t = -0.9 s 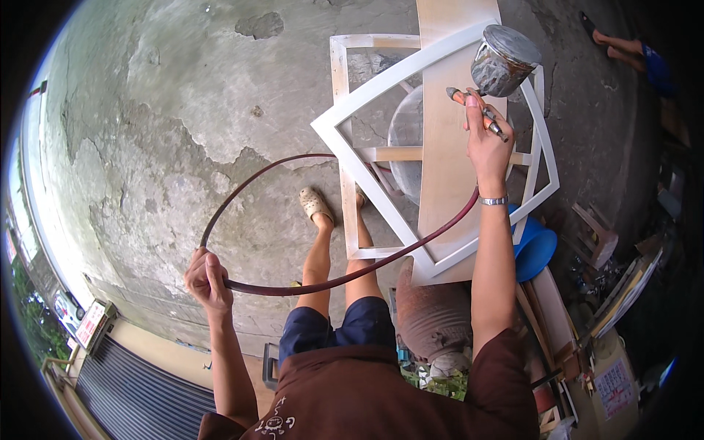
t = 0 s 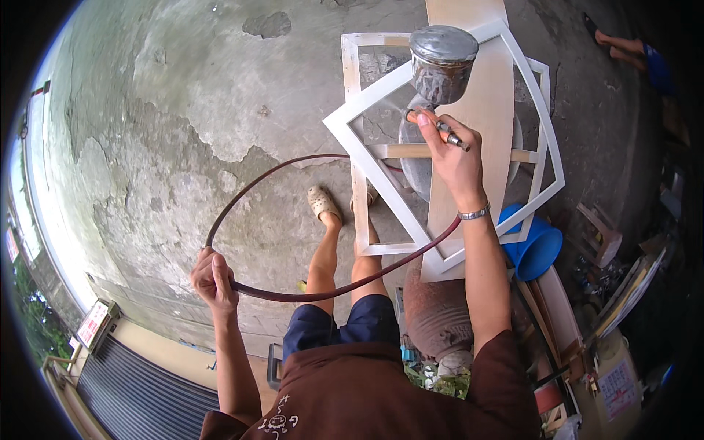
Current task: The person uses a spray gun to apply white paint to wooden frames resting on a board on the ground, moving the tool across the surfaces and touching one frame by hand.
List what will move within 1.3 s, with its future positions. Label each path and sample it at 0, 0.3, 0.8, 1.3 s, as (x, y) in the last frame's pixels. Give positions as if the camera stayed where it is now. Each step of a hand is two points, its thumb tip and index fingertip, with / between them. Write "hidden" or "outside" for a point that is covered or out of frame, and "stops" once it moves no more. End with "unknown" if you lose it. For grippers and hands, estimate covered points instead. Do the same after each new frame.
metal spray gun with paint cup: (440, 79) (514, 51) (581, 52) (508, 94)
dark red air hose: (280, 297) (301, 277) (336, 251) (304, 283)
left hand: (215, 252)/(226, 279) (240, 237)/(248, 267) (277, 222)/(278, 254) (232, 231)/(241, 264)
right hand: (407, 132)/(408, 128) (493, 68)/(489, 69) (558, 50)/(547, 53) (483, 117)/(477, 115)

